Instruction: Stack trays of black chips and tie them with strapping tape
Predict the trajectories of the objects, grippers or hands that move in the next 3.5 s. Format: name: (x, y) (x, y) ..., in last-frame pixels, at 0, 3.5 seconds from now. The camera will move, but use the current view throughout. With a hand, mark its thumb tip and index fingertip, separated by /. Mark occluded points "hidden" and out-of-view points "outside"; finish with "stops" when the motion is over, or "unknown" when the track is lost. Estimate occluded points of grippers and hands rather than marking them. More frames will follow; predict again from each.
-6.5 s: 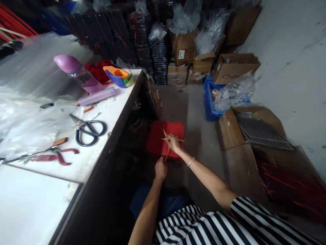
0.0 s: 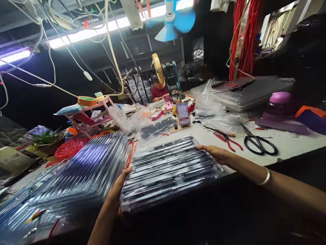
clear tray of black chips: (168, 176) (172, 170)
left hand: (131, 166)/(134, 168) (137, 173)/(136, 171)
right hand: (194, 146)/(194, 153) (197, 148)/(200, 146)

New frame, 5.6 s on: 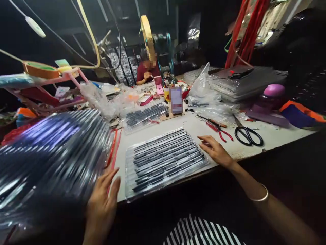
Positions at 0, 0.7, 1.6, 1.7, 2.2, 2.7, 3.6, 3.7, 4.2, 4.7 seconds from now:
clear tray of black chips: (166, 163) (166, 160) (168, 163) (171, 161) (167, 160) (168, 151) (164, 154) (162, 154) (164, 155) (162, 159)
empty clear ribbed plastic tray: (166, 159) (166, 156) (168, 159) (171, 158) (168, 156) (134, 109) (50, 137) stops
right hand: (201, 143)/(197, 138) (198, 156)/(194, 145) (183, 152)/(172, 146) (198, 149)/(192, 140) (195, 152)/(192, 143) (207, 136)/(202, 123) (158, 192)/(156, 160) (170, 180)/(168, 151) (183, 169)/(184, 146) (171, 143)/(177, 131)

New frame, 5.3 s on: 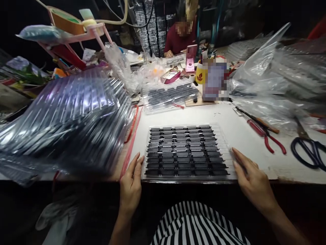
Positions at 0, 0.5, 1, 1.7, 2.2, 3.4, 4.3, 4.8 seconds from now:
clear tray of black chips: (186, 152) (190, 176) (187, 169) (183, 160) (186, 154) (188, 154) (185, 149) (185, 149)
left hand: (140, 165)/(140, 155) (136, 183)/(135, 172) unknown
right hand: (236, 163)/(233, 150) (252, 184)/(244, 170) unknown

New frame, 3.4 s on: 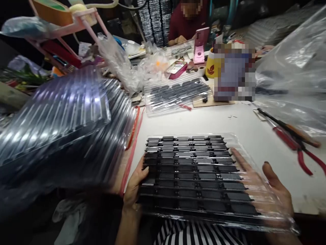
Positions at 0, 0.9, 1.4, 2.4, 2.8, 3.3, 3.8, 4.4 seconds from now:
clear tray of black chips: (196, 176) (192, 168) (190, 167) (191, 164) (191, 164) (190, 162) (191, 160) (194, 160)
left hand: (150, 165)/(148, 150) (137, 160)/(149, 150) (146, 168)/(144, 154) (142, 175)/(146, 158) (145, 177)/(145, 156) (145, 175)/(143, 157) (148, 173)/(147, 158) (149, 174)/(148, 160)
right hand: (263, 161)/(235, 152) (257, 156)/(233, 147) (248, 156)/(228, 147) (265, 165)/(235, 154) (250, 163)/(232, 153) (246, 162)/(231, 151) (262, 161)/(235, 151) (260, 165)/(239, 155)

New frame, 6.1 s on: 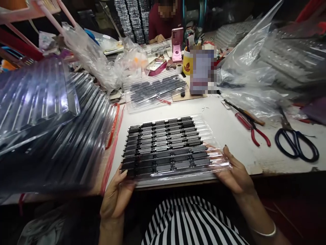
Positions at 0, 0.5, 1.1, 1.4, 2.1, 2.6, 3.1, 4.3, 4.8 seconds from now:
clear tray of black chips: (168, 148) (170, 146) (170, 146) (171, 147) (168, 146) (167, 143) (165, 141) (166, 159) (162, 168)
left hand: (127, 170)/(124, 154) (125, 173)/(124, 159) (125, 172)/(125, 161) (123, 173)/(123, 164) (119, 172)/(125, 168) (116, 171)/(121, 168) (110, 169)/(117, 158) (133, 190)/(118, 174) (133, 178)/(123, 159)
right hand: (221, 145)/(206, 144) (223, 149)/(208, 143) (225, 151)/(209, 149) (224, 152)/(210, 148) (222, 152)/(209, 154) (232, 152)/(209, 158) (243, 147)/(214, 157) (220, 172)/(221, 182) (199, 165)/(192, 156)

